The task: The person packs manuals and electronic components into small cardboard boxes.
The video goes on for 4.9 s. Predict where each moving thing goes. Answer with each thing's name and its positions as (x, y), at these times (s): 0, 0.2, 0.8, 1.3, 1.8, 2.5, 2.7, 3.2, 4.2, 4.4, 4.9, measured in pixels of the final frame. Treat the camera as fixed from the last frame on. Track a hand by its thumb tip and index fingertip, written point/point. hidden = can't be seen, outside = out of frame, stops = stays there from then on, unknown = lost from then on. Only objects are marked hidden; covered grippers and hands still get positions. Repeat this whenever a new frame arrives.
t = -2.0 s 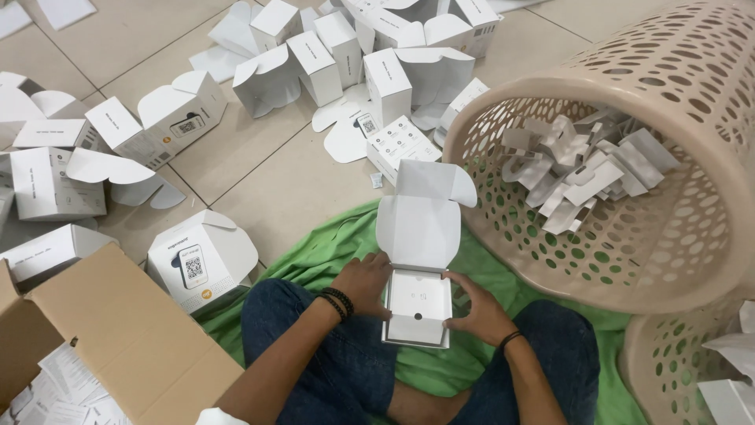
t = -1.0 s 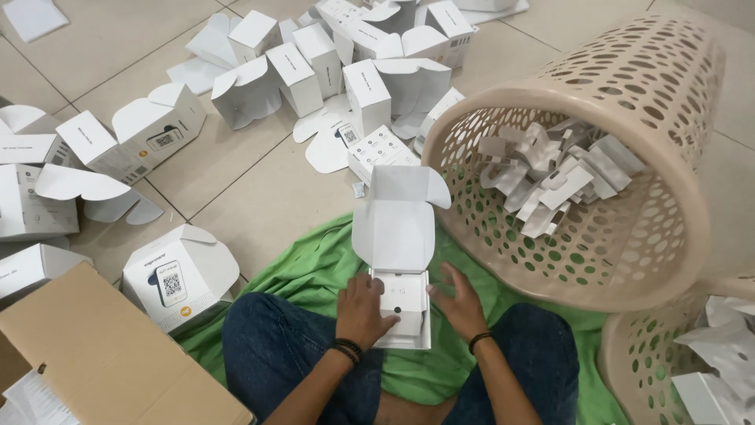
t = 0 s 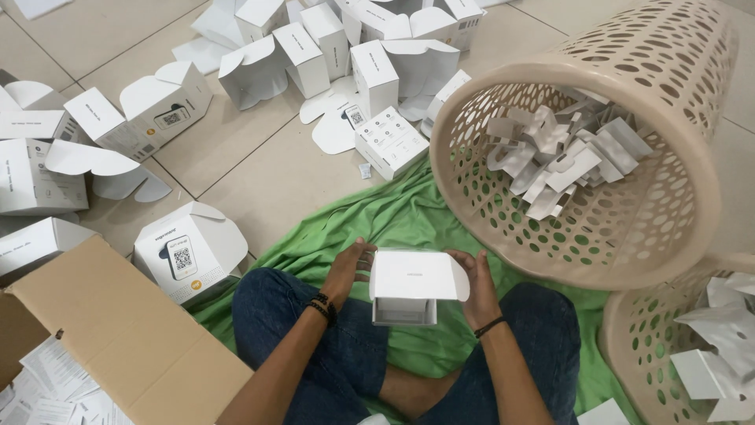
white product box with QR code lid: (408, 287) (408, 287) (403, 306) (72, 47) hidden hidden hidden hidden hidden hidden hidden
white product box with QR code lid: (189, 251) (189, 251) (189, 251) (189, 251) (189, 251) (197, 258) (207, 223) (354, 263) (416, 294) (411, 286) (411, 264)
left hand: (360, 238)/(377, 253) (364, 241)/(377, 255) (397, 281)/(382, 268) (14, 100)/(44, 104) (92, 136)/(106, 134) (189, 225)/(151, 233) (187, 194)/(183, 205) (346, 200)/(376, 175) (366, 261)/(370, 247) (370, 232)/(378, 226) (384, 272)/(375, 252)
right hand: (485, 249)/(447, 254) (481, 249)/(444, 254) (418, 290)/(435, 272) unknown

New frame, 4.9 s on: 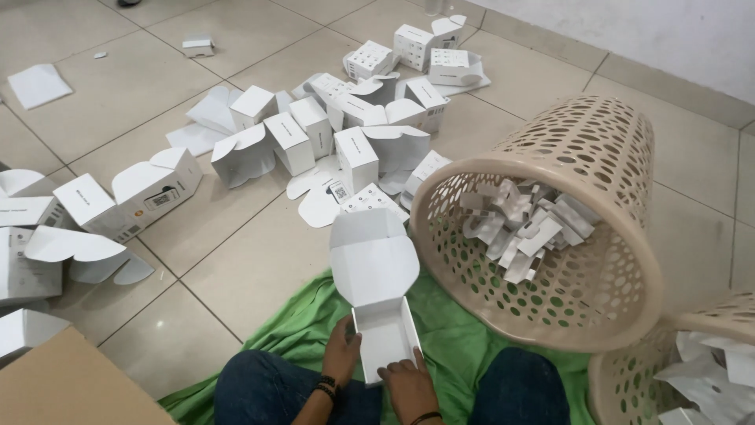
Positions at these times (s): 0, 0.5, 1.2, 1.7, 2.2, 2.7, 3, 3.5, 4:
left hand: (359, 335)/(350, 315) (359, 349)/(346, 327) (203, 386)/(195, 361) outside outside outside outside outside outside
right hand: (390, 382)/(380, 378) (384, 386)/(368, 371) (223, 424)/(217, 388) outside outside outside outside outside outside

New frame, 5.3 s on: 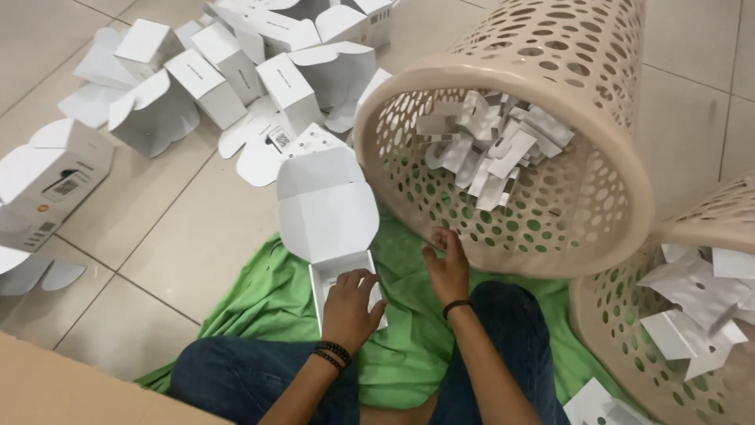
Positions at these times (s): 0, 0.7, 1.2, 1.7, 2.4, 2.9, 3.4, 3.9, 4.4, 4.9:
folded white cardboard tray insert: hidden (468, 240) (352, 291) (349, 288) (351, 287) (342, 284) stops
white cardboard insert with round holes: hidden hidden hidden hidden hidden (734, 301) (716, 293) (562, 321) (348, 306) (344, 312)
left hand: (382, 303)/(375, 278) (408, 299)/(407, 270) (325, 295)/(321, 273) (314, 285)/(315, 268) (340, 302)/(339, 290) (599, 349)/(613, 332) (591, 351)/(607, 329) (492, 364)/(488, 291) (351, 339)/(336, 294) (343, 344)/(338, 301)
right hand: (425, 247)/(435, 232) (425, 259)/(449, 230) (357, 331)/(356, 291) (362, 324)/(362, 300) (356, 333)/(357, 314) (608, 337)/(609, 329) (671, 307)/(752, 303) (584, 354)/(532, 320) (363, 322)/(361, 301) (358, 342)/(355, 321)

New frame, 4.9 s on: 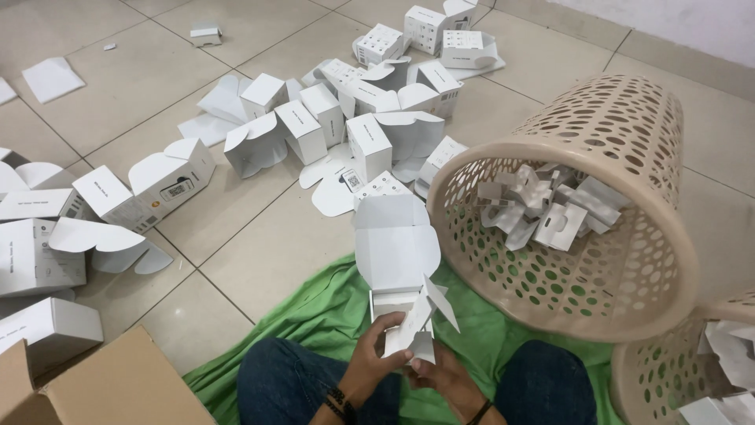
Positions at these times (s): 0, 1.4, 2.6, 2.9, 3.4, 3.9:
white cardboard insert with round holes: (419, 322) (415, 333) (412, 327) (408, 327) (397, 331) (392, 329)
left hand: (410, 353)/(405, 318) (392, 331)/(393, 316) (386, 335)/(376, 294) (382, 339)/(373, 291) (371, 342)/(368, 295) (372, 329)/(366, 295)
right hand: (418, 358)/(410, 342) (442, 311)/(439, 296) (440, 317)/(436, 291) (434, 326)/(434, 293) (424, 337)/(427, 295) (413, 336)/(420, 290)

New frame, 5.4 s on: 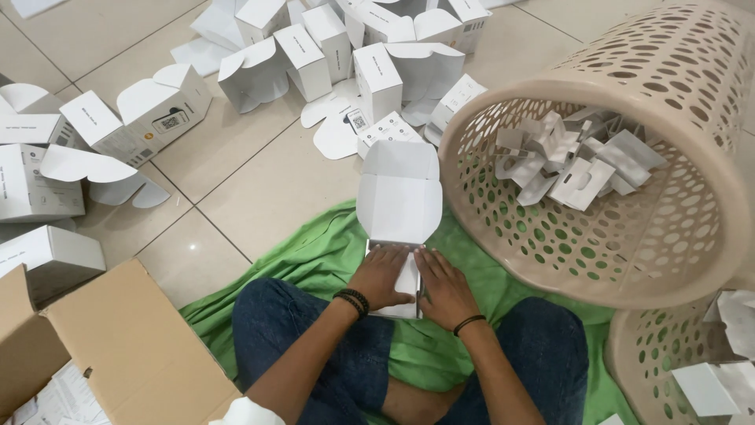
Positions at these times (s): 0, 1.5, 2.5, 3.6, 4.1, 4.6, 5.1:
white product box with QR code lid: (394, 267) (394, 267) (394, 280) (329, 306) hidden hidden hidden
white cardboard insert with round holes: (402, 281) (394, 264) hidden hidden hidden hidden hidden
left hand: (410, 298)/(405, 248) (372, 238)/(359, 224) (348, 225)/(365, 234) (334, 254)/(336, 231) outside (304, 226)/(303, 221) (350, 216)/(347, 212)
right hand: (420, 298)/(418, 249) (440, 236)/(447, 219) (460, 244)/(435, 237) (443, 251)/(429, 250) (414, 238)/(408, 243) (379, 240)/(373, 237) (381, 168)/(400, 126)

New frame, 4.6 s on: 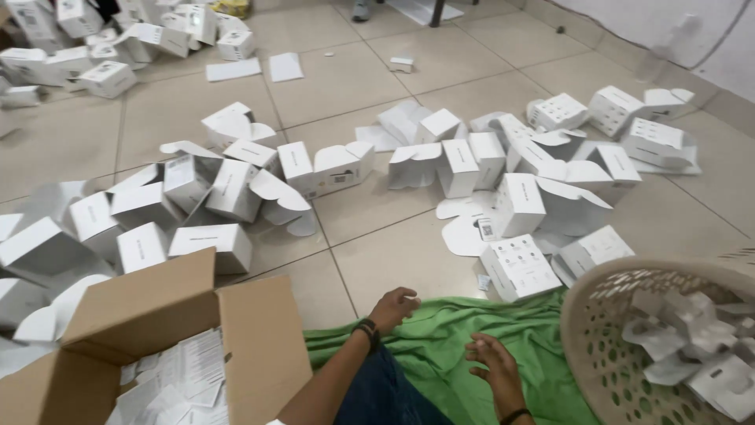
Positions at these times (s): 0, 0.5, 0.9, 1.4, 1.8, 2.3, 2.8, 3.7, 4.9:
white product box with printed icons: (519, 267) (520, 258) (516, 260) (509, 389) (482, 395) (482, 392) (490, 389) (497, 380) (497, 380)
left hand: (418, 300)/(414, 295) (455, 308)/(451, 302) (456, 300)/(453, 292) (487, 349)/(476, 326) (467, 378)/(467, 346) (461, 384)/(478, 352) (469, 376)/(486, 350) (598, 366)/(613, 344) (273, 377)/(278, 363)
right hand: (483, 343)/(474, 337) (499, 276)/(530, 246) (508, 280)/(547, 250) (557, 415)/(520, 390) (520, 419)/(503, 416) (498, 420)/(515, 389) outside/(525, 397) (645, 375)/(659, 354) (319, 387)/(316, 367)

